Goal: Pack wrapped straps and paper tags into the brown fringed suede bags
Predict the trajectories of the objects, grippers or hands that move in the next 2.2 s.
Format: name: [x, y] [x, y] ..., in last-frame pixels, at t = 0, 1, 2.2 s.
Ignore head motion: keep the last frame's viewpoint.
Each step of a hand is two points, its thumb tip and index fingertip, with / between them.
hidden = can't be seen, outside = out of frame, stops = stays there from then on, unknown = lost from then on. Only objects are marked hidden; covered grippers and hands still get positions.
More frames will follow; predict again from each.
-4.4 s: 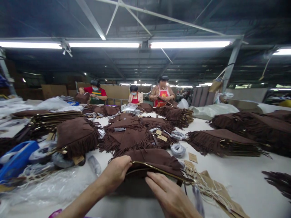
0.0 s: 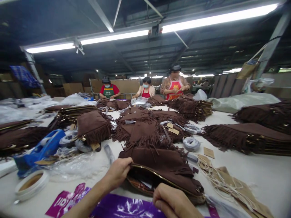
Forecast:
brown fringed suede bag: [159, 173] [153, 162] [155, 167]
left hand: [129, 166]/[130, 172] [129, 162]/[136, 159] [135, 168]/[138, 167]
right hand: [157, 204]/[157, 212] [137, 165]/[138, 172] [143, 170]/[143, 177]

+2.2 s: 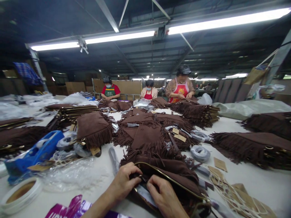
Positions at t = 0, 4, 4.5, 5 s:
brown fringed suede bag: [166, 185] [168, 175] [174, 177] [174, 179]
coiled plastic-wrapped strap: [200, 153] [136, 153] [137, 153] [141, 161]
left hand: [139, 180]/[142, 179] [136, 163]/[141, 163] [135, 169]/[143, 169] [144, 166]/[143, 172]

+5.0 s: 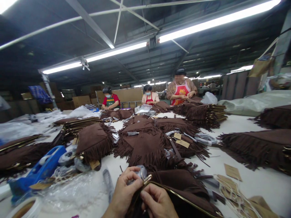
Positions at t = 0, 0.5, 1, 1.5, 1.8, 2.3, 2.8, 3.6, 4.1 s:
brown fringed suede bag: [175, 194] [173, 196] [170, 193] [169, 194] [169, 194] [169, 195] [169, 193] [167, 207] [158, 199]
coiled plastic-wrapped strap: [139, 174] [139, 175] [137, 179] [136, 180] [135, 180] [135, 181] [134, 183] [137, 187] [146, 205]
left hand: [141, 180]/[140, 187] [138, 176]/[139, 184] [143, 188]/[145, 195] [143, 193]/[144, 204] [143, 194]/[144, 204] [143, 198]/[143, 208] [143, 200]/[144, 211] [131, 181]/[133, 176] [136, 186]/[142, 179]
right hand: [139, 191]/[143, 202] [147, 201]/[145, 202] [149, 192]/[147, 196] [148, 196]/[146, 200] [148, 197]/[147, 203] [148, 200]/[148, 211] [147, 204]/[151, 217] [156, 194]/[146, 182] [156, 216]/[150, 194]

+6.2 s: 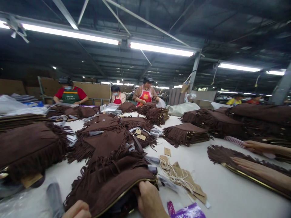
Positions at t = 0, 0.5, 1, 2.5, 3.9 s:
brown fringed suede bag: [111, 185] [111, 195] [115, 190] [110, 194] [116, 154]
right hand: [136, 193]/[132, 186] [152, 190]/[146, 194] [169, 188]/[157, 193] [167, 185]/[159, 183] [134, 110]/[138, 108]

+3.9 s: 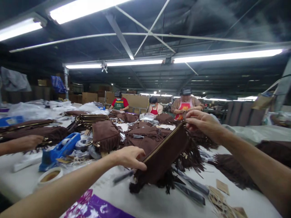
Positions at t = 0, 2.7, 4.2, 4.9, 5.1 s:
brown fringed suede bag: [164, 154] [139, 160] [133, 171] [128, 171] [128, 170]
brown paper tag with white string: hidden [220, 190] outside outside outside
left hand: [143, 169]/[143, 162] [177, 172]/[178, 170] [174, 187]/[177, 196] [164, 197]/[165, 198] [165, 185]/[162, 190]
right hand: [183, 121]/[187, 120] [236, 167]/[229, 167] [183, 192]/[188, 202] [174, 191]/[179, 203] [170, 183]/[174, 193]

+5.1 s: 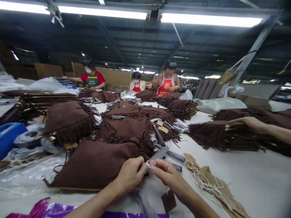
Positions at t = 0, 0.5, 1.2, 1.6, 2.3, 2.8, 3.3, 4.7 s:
brown paper tag with white string: [169, 201] hidden hidden hidden hidden hidden hidden [155, 187]
left hand: [145, 167]/[142, 173] [144, 166]/[141, 169] [143, 171]/[141, 172] [143, 171]/[141, 173] [144, 172]/[142, 174] [139, 177]/[142, 178] [137, 181]/[145, 179] [137, 166]/[138, 170]
right hand: [150, 169]/[155, 176] [148, 174]/[148, 182] [143, 177]/[146, 188] [143, 178]/[145, 187] [141, 182]/[142, 192] [145, 178]/[145, 187] [144, 175]/[147, 185] [139, 158]/[140, 166]

